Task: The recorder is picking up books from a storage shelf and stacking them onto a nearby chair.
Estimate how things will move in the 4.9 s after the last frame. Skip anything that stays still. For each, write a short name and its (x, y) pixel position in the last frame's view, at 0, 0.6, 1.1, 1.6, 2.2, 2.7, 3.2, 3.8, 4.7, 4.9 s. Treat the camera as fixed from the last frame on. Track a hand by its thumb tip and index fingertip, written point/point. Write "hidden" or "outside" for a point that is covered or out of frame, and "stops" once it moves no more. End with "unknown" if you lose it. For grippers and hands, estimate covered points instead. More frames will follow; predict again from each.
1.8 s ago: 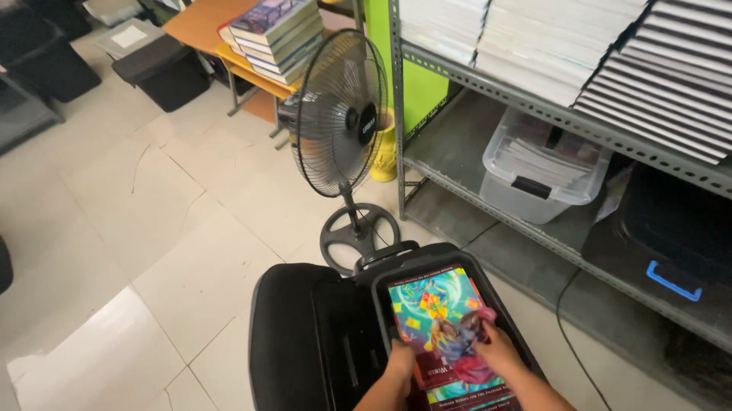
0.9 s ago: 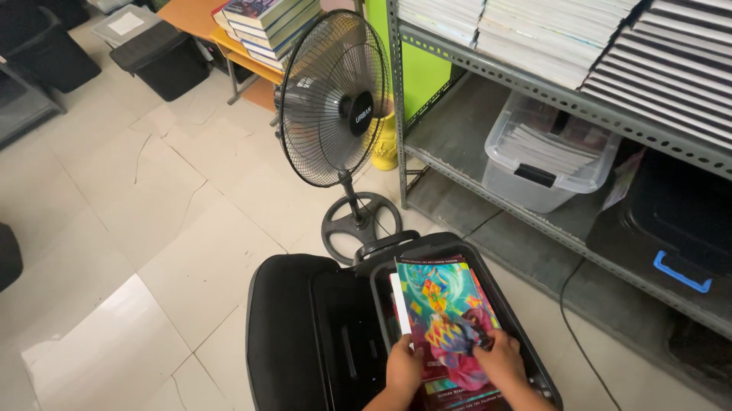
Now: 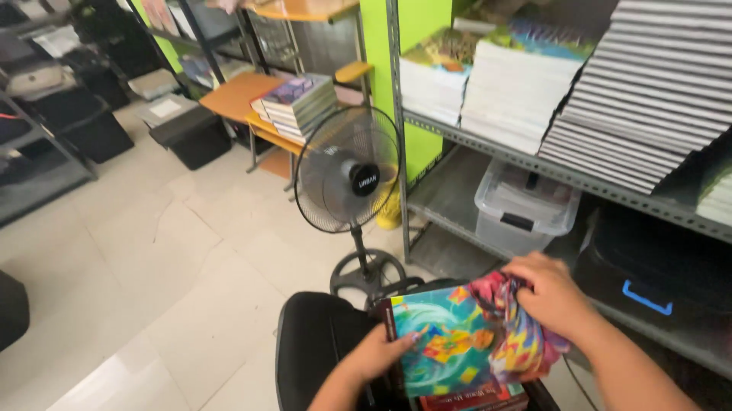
colorful children's book with maroon title band: (469, 337) (479, 317) (450, 279) (442, 277) (427, 274) (384, 309) (463, 329) (501, 285) outside outside
multicolored patterned cloth: (517, 329) (454, 293) (422, 342) (430, 345) (524, 306) (487, 344) (440, 322) (633, 393) outside outside
left hand: (419, 342)/(423, 325) (403, 335)/(415, 322) (361, 311)/(380, 295) (357, 315)/(377, 296) (326, 304)/(308, 269) (348, 334)/(345, 284) (393, 334)/(419, 322) (466, 363)/(500, 322) outside outside
right hand: (520, 292)/(502, 271) (429, 273)/(403, 247) (383, 354)/(357, 306) (396, 368)/(373, 318) (525, 258)/(526, 232) (494, 324)/(476, 294) (414, 327)/(389, 287) (492, 345)/(488, 311) outside outside

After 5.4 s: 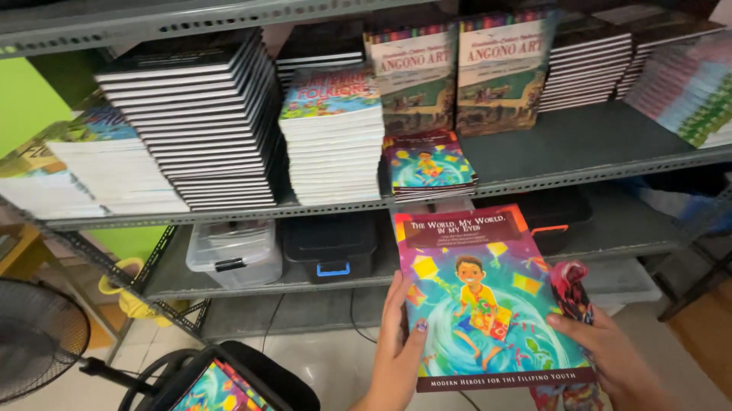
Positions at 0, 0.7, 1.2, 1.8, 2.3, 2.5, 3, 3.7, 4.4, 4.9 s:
colorful children's book with maroon title band: (486, 299) (460, 233) (441, 200) (429, 190) (428, 193) (429, 192) (427, 173) (434, 165) stops
multicolored patterned cloth: (572, 331) (511, 232) (483, 196) (481, 174) (476, 170) (477, 168) (453, 130) (417, 166) (404, 268) (190, 348)
left hand: (422, 322)/(409, 280) (412, 219)/(404, 197) (405, 172)/(399, 159) (412, 166)/(398, 157) (411, 166)/(396, 158) (412, 164)/(397, 154) (426, 152)/(404, 133) (407, 191)/(406, 168) (387, 286)/(372, 253) (117, 385)/(108, 363)
right hand: (554, 320)/(545, 307) (502, 212)/(496, 216) (477, 178)/(475, 175) (465, 165)/(468, 164) (458, 160)/(459, 144) (463, 157)/(466, 141) (447, 120)/(452, 102) (407, 156)/(411, 146) (404, 251)/(397, 234) (187, 329)/(183, 314)

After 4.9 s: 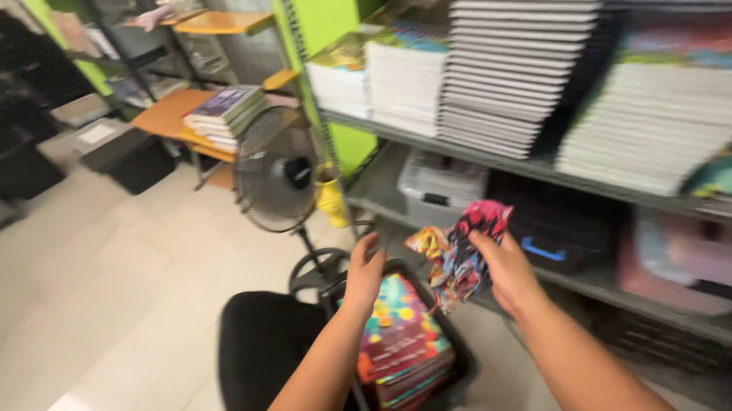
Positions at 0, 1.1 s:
multicolored patterned cloth: (467, 251) (388, 323)
colorful children's book with maroon title band: (398, 328) (388, 312)
left hand: (384, 252)/(378, 232) (371, 325)/(372, 329)
right hand: (474, 234)/(468, 220) (389, 338)/(395, 321)

